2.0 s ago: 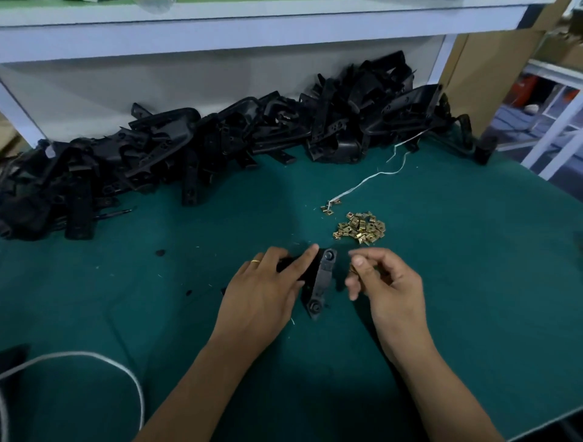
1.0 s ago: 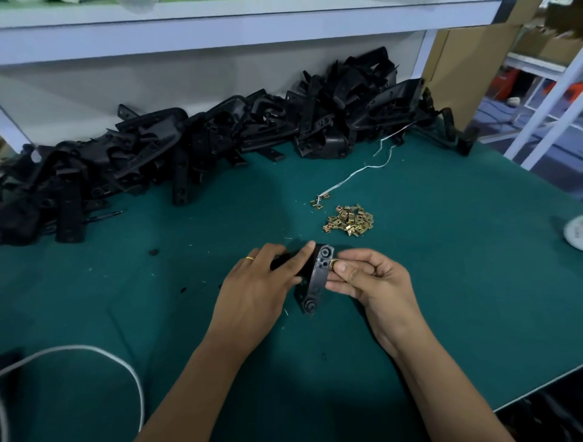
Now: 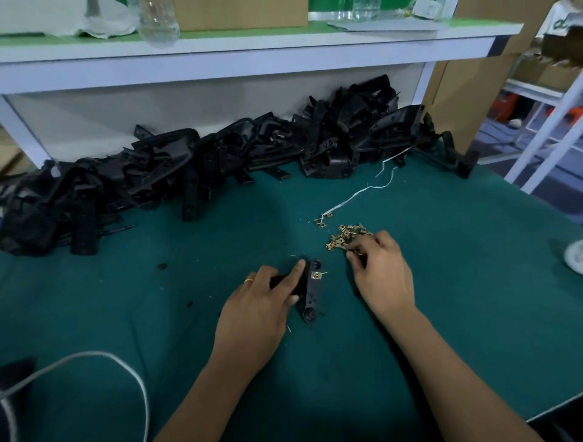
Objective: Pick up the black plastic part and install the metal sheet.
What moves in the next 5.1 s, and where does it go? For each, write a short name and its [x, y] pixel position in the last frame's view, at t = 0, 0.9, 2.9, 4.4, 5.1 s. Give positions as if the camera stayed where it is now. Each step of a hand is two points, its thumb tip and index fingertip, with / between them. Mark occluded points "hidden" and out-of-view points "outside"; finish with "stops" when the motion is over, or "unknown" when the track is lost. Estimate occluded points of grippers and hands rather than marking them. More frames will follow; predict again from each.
black plastic bracket: hidden hidden hidden [255, 209] [315, 272]
left hand: [292, 295]/[297, 260] [290, 292]/[293, 259] [284, 287]/[288, 268] [241, 241]/[239, 223] [315, 290]/[306, 270]
right hand: [351, 253]/[352, 248] [367, 277]/[369, 262] outside [373, 277]/[375, 272] [372, 282]/[376, 268]

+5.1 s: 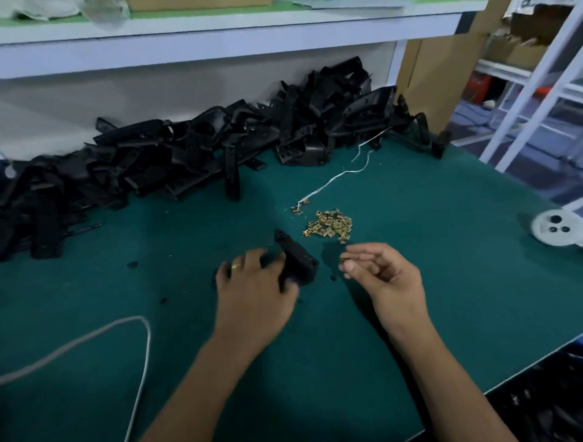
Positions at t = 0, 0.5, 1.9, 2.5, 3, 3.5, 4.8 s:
black plastic bracket: [291, 260] [305, 268] [302, 261] [305, 261] [325, 270] [322, 276] outside
small brass clip: [343, 263] [332, 273] [313, 264] [315, 267] [332, 287] [324, 295] hidden
small brass clip: hidden hidden [337, 239] [343, 237] [345, 261] [339, 272] hidden
left hand: [291, 277]/[282, 259] [327, 292]/[308, 270] [323, 279]/[297, 258] [325, 283]/[301, 258] [329, 302]/[323, 256] [317, 311]/[316, 263] [276, 307]/[266, 268]
right hand: [347, 265]/[350, 251] [338, 271]/[349, 261] [339, 244]/[347, 241] [348, 240]/[346, 241] [350, 261]/[349, 271] [344, 272]/[345, 282] outside

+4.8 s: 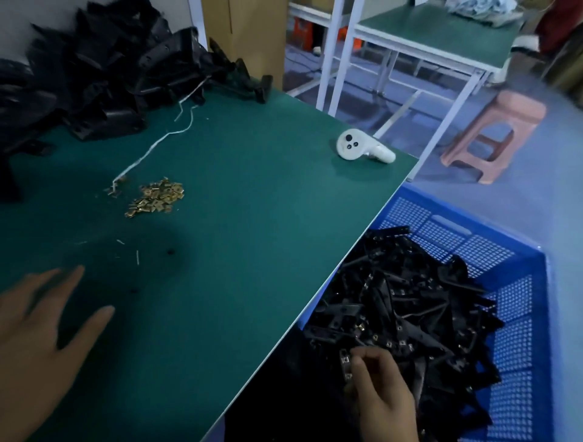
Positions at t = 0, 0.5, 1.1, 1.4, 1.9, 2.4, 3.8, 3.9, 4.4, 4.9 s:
black plastic bracket: hidden hidden hidden [48, 228] [46, 288] [135, 303] [144, 298] [142, 296] [139, 295] [137, 294]
black plastic bracket: hidden hidden hidden outside [60, 267] stops
small brass clip: hidden hidden hidden hidden [169, 229] hidden [147, 273] [147, 268] stops
left hand: [109, 309]/[85, 271] [13, 250]/outside [8, 192]/outside [5, 307]/outside [78, 320]/outside [116, 329]/[109, 242] [128, 300]/[123, 242] [127, 298]/[120, 240] [122, 300]/[114, 241] [120, 298]/[112, 240]
right hand: [352, 361]/[349, 358] [183, 238]/[183, 222] [166, 218]/[169, 213] [169, 221]/[164, 219] [169, 234]/[169, 229] [165, 264]/[152, 259] [150, 263]/[153, 280] [150, 259]/[152, 279] [152, 260]/[155, 278] [152, 260]/[157, 279]

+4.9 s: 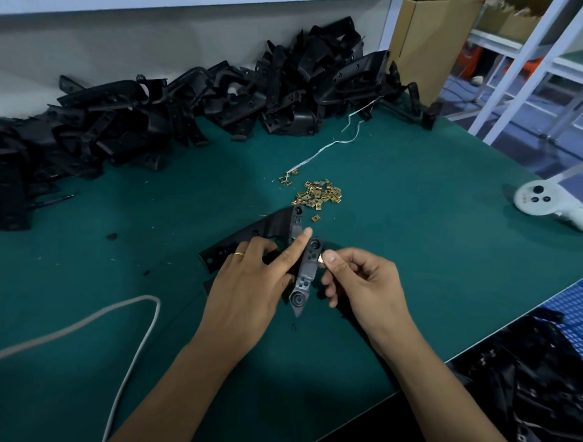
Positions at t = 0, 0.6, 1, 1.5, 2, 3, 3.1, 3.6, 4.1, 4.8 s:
black plastic bracket: [302, 276] [282, 252] [285, 252] [297, 265] [297, 266] [306, 279] [308, 279] outside hidden hidden
black plastic bracket: [258, 232] [258, 232] [258, 232] [258, 232] [258, 232] [258, 232] [258, 232] [275, 236] [272, 271] [258, 247]
small brass clip: [322, 259] [293, 234] [294, 232] [309, 248] [309, 247] [325, 264] [328, 263] outside hidden hidden
small brass clip: [315, 218] [315, 218] [319, 240] [324, 276] [314, 276] [309, 289] [311, 290] hidden hidden hidden
left hand: [285, 273]/[300, 225] [272, 260]/[271, 223] [274, 260]/[272, 221] [284, 269]/[288, 229] [285, 266]/[287, 225] [285, 278]/[306, 239] [284, 279]/[306, 239] [281, 260]/[255, 210] [273, 288]/[274, 250] [247, 265]/[259, 230]
right hand: [327, 253]/[322, 270] [324, 212]/[320, 210] [330, 244]/[331, 245] [326, 276]/[323, 266] [321, 271]/[313, 280] [310, 287]/[319, 304] [313, 285]/[321, 304] outside outside [320, 210]/[322, 209]

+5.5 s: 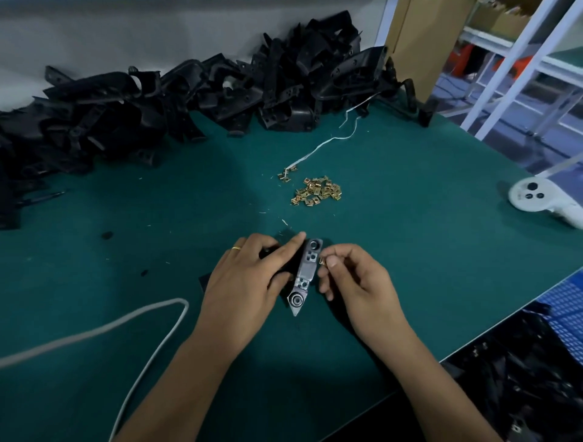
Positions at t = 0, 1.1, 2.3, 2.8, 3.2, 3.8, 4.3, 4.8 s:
black plastic bracket: [291, 269] [296, 273] [293, 255] [296, 261] [295, 260] [298, 263] [317, 276] outside
small brass clip: [322, 262] [316, 262] [310, 242] [313, 247] [313, 246] [316, 247] [340, 261] hidden
small brass clip: hidden hidden [316, 279] [317, 276] [316, 276] [316, 278] [325, 288] hidden
left hand: [283, 274]/[295, 230] [284, 280]/[303, 237] [283, 264]/[289, 224] [286, 270]/[292, 229] [286, 269]/[294, 231] [289, 272]/[302, 235] [304, 279]/[324, 244] unknown
right hand: [330, 260]/[320, 259] [323, 258]/[328, 248] [321, 285]/[324, 279] [323, 283]/[326, 276] [322, 284]/[324, 273] [322, 284]/[325, 273] [329, 294]/[343, 250] outside

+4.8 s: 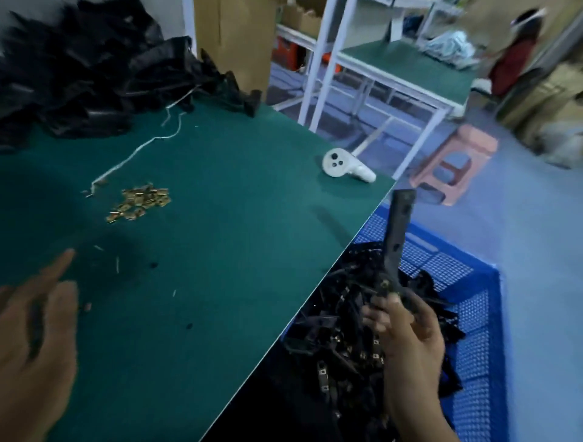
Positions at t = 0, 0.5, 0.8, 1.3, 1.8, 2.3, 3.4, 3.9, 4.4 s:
black plastic bracket: hidden hidden hidden outside outside outside [68, 272] [105, 284] [123, 298]
right hand: [386, 301]/[393, 291] [246, 312]/[247, 321] [165, 250]/[161, 250] [128, 225]/[122, 196] [136, 222]/[127, 204] [136, 240]/[138, 238] [138, 247]/[155, 229] [153, 239]/[151, 242] [158, 264]/[150, 262]

